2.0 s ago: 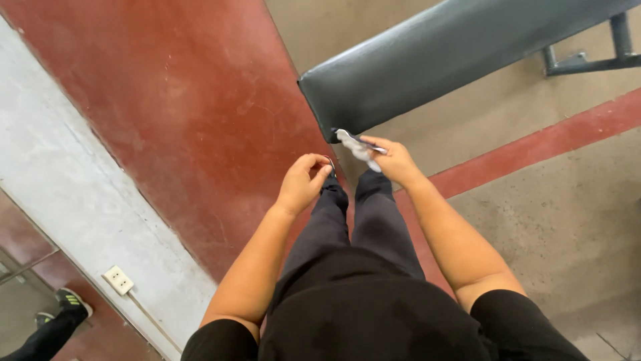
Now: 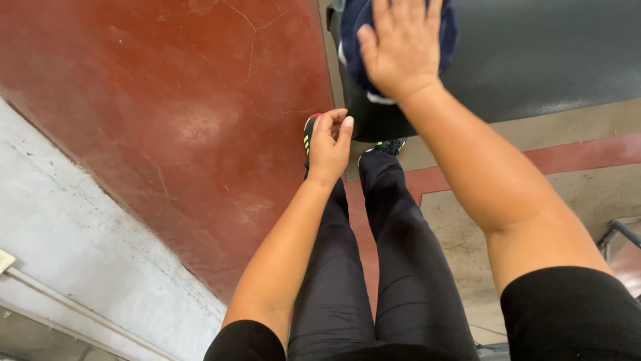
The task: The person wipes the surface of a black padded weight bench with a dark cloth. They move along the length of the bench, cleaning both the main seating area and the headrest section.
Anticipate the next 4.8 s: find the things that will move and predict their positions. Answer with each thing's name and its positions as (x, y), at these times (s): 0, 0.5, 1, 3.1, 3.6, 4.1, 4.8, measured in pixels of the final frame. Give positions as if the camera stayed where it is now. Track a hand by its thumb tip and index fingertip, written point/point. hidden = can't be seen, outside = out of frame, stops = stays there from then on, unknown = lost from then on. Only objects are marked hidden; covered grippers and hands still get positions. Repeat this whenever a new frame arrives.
dark navy cloth with white trim: (397, 40) (375, 86) (438, 116) (487, 52) outside outside (582, 20)
left hand: (350, 124)/(346, 115) (318, 115)/(317, 102) (378, 116)/(367, 79) (447, 20)/outside (445, 22)/outside (440, 27)/outside (435, 25)/outside
right hand: (349, 40)/outside (326, 104)/(333, 59) (400, 133)/(404, 101) (458, 39)/outside outside outside (555, 4)/outside

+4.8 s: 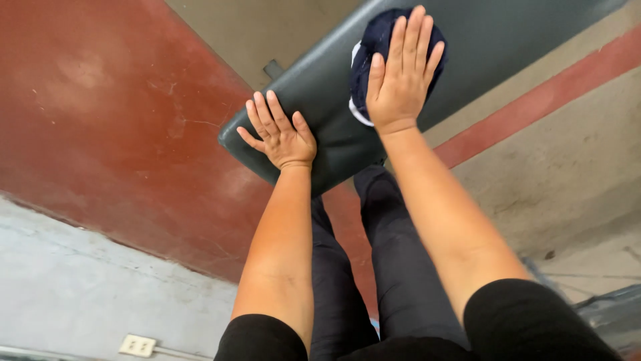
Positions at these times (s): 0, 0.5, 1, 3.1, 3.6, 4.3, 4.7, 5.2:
dark navy cloth with white trim: (396, 65) (410, 108) (387, 131) hidden (430, 25) (436, 22) (302, 72) (263, 148)
left hand: (296, 114)/(269, 96) (293, 113)/(266, 93) (295, 113)/(268, 92) (341, 37)/(321, 9) (340, 39)/(321, 11) (339, 38)/(318, 11) (227, 101)/(212, 70) (193, 131)/(186, 109)
right hand: (368, 63)/(390, 26) (402, 104)/(434, 86) (388, 119)/(424, 117) unknown

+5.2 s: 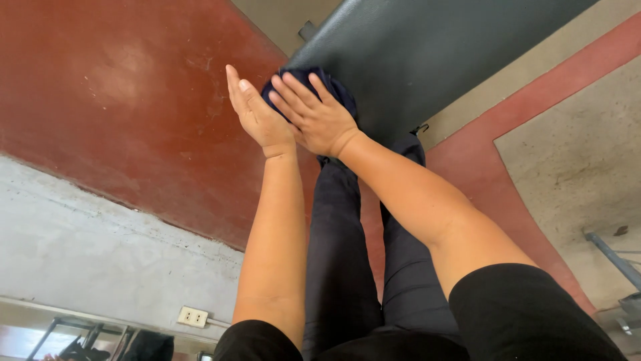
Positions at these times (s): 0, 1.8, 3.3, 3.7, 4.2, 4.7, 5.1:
dark navy cloth with white trim: (311, 106) outside outside outside outside outside outside
left hand: (242, 87)/(233, 66) outside outside outside outside outside outside
right hand: (284, 125)/(272, 90) outside outside outside outside outside outside

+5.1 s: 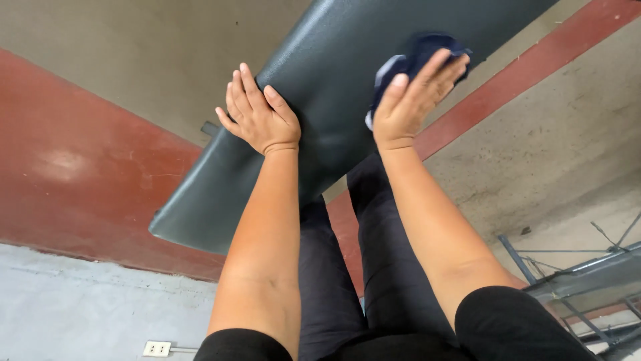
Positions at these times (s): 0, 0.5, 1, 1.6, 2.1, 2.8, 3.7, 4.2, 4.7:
dark navy cloth with white trim: (416, 78) hidden hidden (252, 180) (334, 127) (244, 138) (334, 37) outside outside
left hand: (268, 90)/(242, 68) (269, 92)/(242, 71) (246, 120)/(216, 94) (129, 205)/(126, 167) (182, 195)/(185, 166) (178, 182)/(185, 157) (351, 17)/outside (350, 23)/outside (351, 26)/outside

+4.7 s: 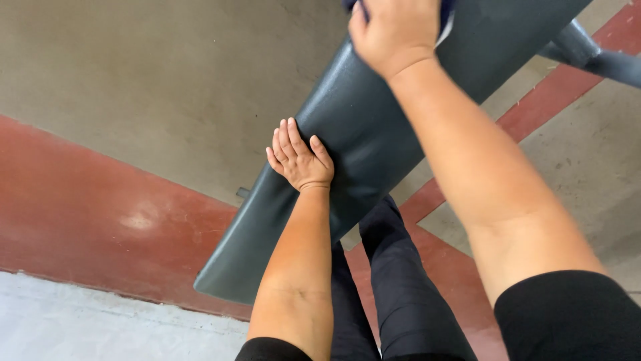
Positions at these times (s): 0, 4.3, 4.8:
dark navy cloth with white trim: (401, 14) hidden outside
left hand: (314, 137)/(289, 121) (390, 15)/outside (390, 17)/outside

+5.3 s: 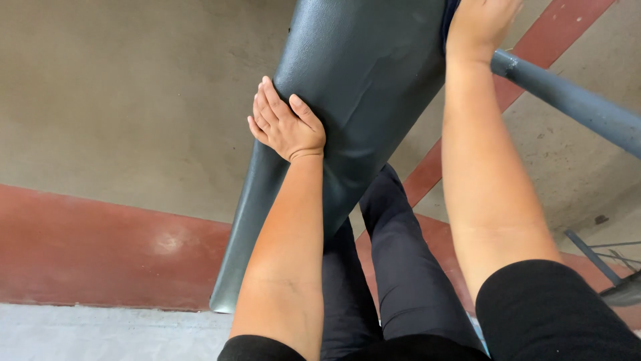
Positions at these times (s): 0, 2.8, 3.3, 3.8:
dark navy cloth with white trim: hidden hidden (349, 18) outside

